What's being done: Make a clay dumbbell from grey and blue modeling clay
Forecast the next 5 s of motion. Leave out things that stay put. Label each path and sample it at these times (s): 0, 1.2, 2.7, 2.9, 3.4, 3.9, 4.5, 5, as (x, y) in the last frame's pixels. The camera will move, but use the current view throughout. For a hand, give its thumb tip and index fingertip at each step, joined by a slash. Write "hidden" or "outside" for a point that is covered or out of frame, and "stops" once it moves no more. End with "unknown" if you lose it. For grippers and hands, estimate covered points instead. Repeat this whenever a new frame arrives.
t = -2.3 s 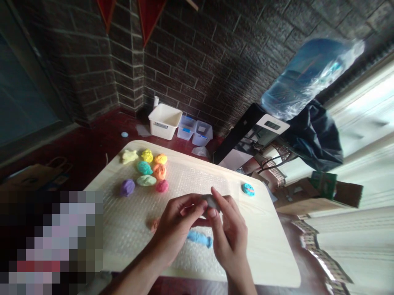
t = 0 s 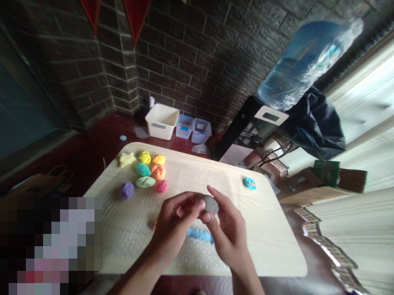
grey clay piece: (210, 204) (214, 213) (212, 207) (210, 207) stops
right hand: (205, 214)/(206, 192) (205, 218)/(199, 204) (205, 215)/(205, 194) (203, 216)/(204, 193) (202, 219)/(203, 197) (205, 214)/(205, 192) (201, 217)/(206, 188) (201, 217)/(202, 193)

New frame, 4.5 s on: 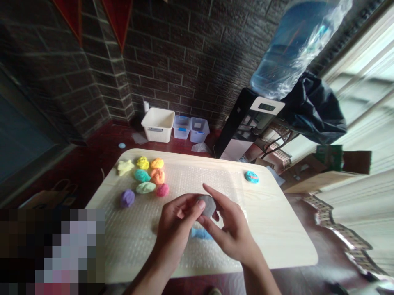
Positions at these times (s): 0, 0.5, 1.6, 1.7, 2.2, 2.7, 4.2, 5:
left hand: (208, 200)/(209, 204) (208, 204)/(206, 200) (203, 198)/(202, 194) (203, 198)/(203, 194) (205, 199)/(205, 196) (207, 199)/(209, 199) (208, 199)/(207, 204) (203, 197)/(205, 199)
right hand: (201, 218)/(203, 188) (201, 217)/(199, 194) (205, 213)/(202, 191) (204, 214)/(200, 193) (205, 214)/(202, 192) (204, 215)/(202, 192) (197, 223)/(199, 196) (200, 217)/(202, 190)

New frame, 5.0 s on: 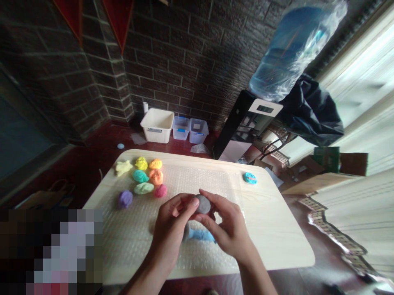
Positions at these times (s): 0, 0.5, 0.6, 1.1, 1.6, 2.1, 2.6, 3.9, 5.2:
left hand: (200, 197)/(202, 199) (201, 198)/(202, 195) (200, 198)/(202, 195) (199, 195)/(199, 196) (198, 196)/(198, 198) (199, 195)/(201, 199) (204, 202)/(203, 195) (208, 208)/(207, 205) (206, 208)/(210, 205)
right hand: (196, 217)/(199, 190) (200, 215)/(203, 187) (200, 214)/(200, 189) (197, 212)/(199, 183) (198, 215)/(197, 189) (200, 212)/(197, 189) (208, 207)/(204, 198) (207, 206)/(208, 207) (210, 208)/(206, 209)

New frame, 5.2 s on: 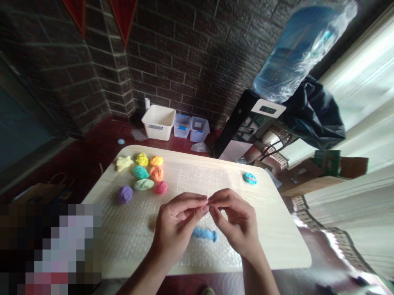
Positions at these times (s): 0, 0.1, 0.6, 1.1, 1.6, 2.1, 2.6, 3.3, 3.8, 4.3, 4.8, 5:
right hand: (211, 207)/(208, 208) (212, 206)/(208, 206) (214, 203)/(213, 208) (212, 203)/(210, 204) (213, 201)/(211, 204) (217, 202)/(214, 200) (214, 206)/(215, 206) (218, 200)/(214, 201) (213, 201)/(211, 202) (211, 204)/(208, 202) (212, 205)/(210, 204) (210, 206)/(209, 206)

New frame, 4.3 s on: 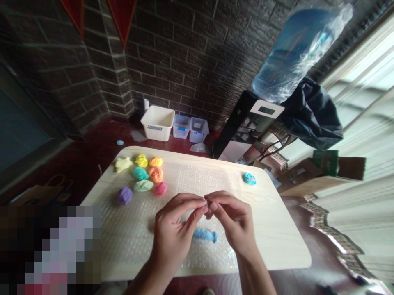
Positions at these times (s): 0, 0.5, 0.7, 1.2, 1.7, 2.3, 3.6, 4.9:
grey clay piece: (207, 204) (209, 204) (208, 206) (207, 205) (207, 205) (208, 206) (208, 204) (215, 214)
left hand: (203, 207)/(208, 205) (203, 207)/(207, 206) (203, 208)/(208, 209) (202, 208)/(207, 207) (200, 206)/(206, 206) (202, 208)/(208, 205) (207, 202)/(205, 196) (214, 214)/(207, 208)
right hand: (211, 205)/(208, 204) (212, 207)/(210, 205) (210, 207)/(209, 208) (209, 207)/(206, 207) (211, 206)/(208, 207) (212, 207)/(209, 205) (215, 203)/(214, 191) (193, 220)/(202, 214)

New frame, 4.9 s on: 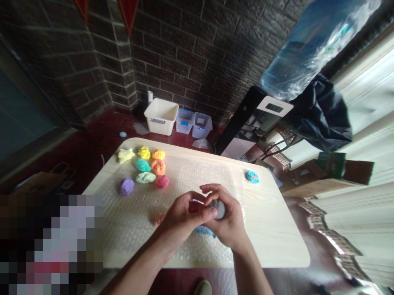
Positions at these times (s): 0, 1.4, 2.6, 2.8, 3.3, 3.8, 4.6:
grey clay piece: (218, 209) (215, 209) (213, 213) (214, 208) (213, 211) (214, 210) (205, 200)
left hand: (217, 209)/(210, 203) (217, 210)/(217, 206) (218, 216)/(215, 216) (219, 211)/(215, 212) (220, 214)/(216, 214) (218, 213)/(217, 215) (214, 201)/(213, 191)
right hand: (196, 214)/(205, 208) (195, 212)/(200, 202) (194, 219)/(201, 212) (197, 213)/(203, 205) (193, 217)/(200, 210) (195, 215)/(201, 209) (209, 209)/(202, 187)

